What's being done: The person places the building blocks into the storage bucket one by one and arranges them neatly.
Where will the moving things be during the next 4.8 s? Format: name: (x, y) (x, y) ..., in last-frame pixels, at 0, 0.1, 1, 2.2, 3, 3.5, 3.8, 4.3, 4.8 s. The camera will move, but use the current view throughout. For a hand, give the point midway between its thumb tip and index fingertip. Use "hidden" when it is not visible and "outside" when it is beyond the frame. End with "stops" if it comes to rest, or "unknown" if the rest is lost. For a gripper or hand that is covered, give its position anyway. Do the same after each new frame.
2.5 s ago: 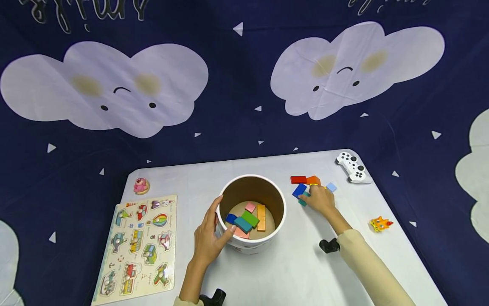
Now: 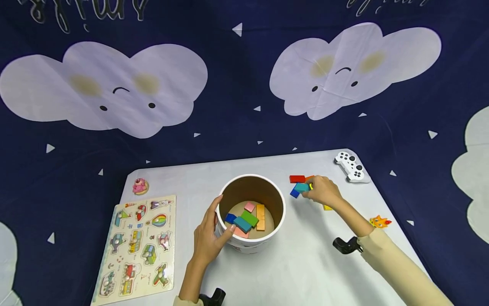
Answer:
teal rectangular block: (303, 187) (303, 187) (293, 186) (253, 197) (250, 200) (247, 204) (250, 204) (244, 206) (237, 209)
right hand: (306, 190) (306, 189) (297, 190) (261, 201) (250, 200) (247, 204) (245, 205) (243, 207) (241, 207)

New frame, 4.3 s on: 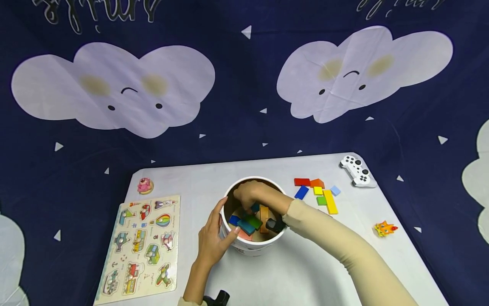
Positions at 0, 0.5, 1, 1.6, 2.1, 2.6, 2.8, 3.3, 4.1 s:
right hand: (247, 209) (247, 209) (278, 179) (304, 191) (304, 193) (305, 195) (305, 197) (306, 196) (309, 196)

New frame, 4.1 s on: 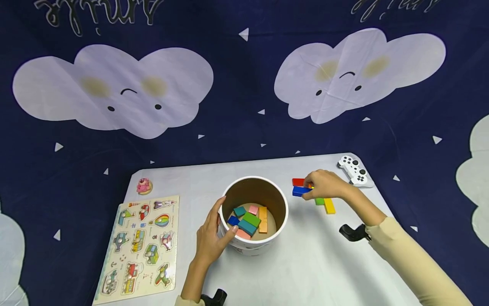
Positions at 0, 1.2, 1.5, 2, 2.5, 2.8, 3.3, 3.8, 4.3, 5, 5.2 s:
dark blue rectangular block: (301, 191) (291, 198) (279, 199) (263, 201) (255, 203) (254, 205) (254, 204) (253, 206) (250, 208) (248, 226) (248, 226)
right hand: (306, 195) (299, 200) (287, 201) (271, 199) (261, 201) (260, 203) (254, 204) (249, 208) (246, 211) (248, 202) (260, 189)

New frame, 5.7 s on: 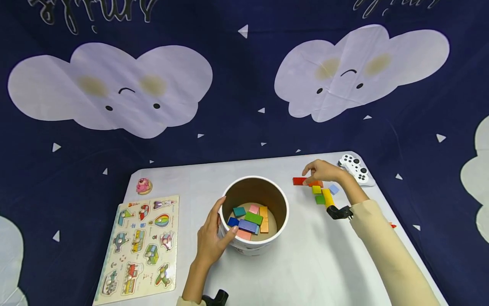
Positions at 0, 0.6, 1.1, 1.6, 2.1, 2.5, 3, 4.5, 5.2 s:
small green block: (319, 199) (319, 199) (321, 198) (320, 199) (317, 198) (308, 195) (300, 196) (287, 195) (266, 201)
right hand: (304, 181) (319, 198) (320, 199) (320, 200) (317, 200) (308, 199) (300, 198) (287, 201) (271, 206)

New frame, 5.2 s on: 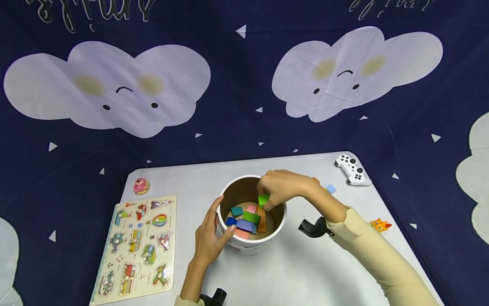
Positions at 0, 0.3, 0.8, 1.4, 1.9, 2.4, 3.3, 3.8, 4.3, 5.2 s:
small green block: (264, 200) (259, 201) (252, 201) (247, 203) hidden hidden (254, 209) stops
right hand: (268, 205) (264, 204) (255, 203) (250, 204) (247, 206) (243, 209) (243, 210) (271, 185) (314, 188) (328, 206)

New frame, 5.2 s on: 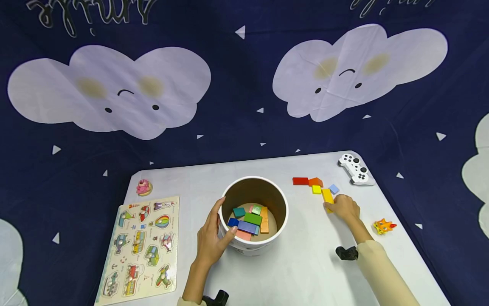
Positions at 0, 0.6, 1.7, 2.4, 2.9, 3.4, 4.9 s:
long yellow block: (328, 197) (329, 196) (302, 189) (284, 194) (268, 199) (259, 200) (243, 204)
right hand: (332, 207) (334, 203) (309, 195) (294, 201) (280, 204) (271, 204) (249, 205)

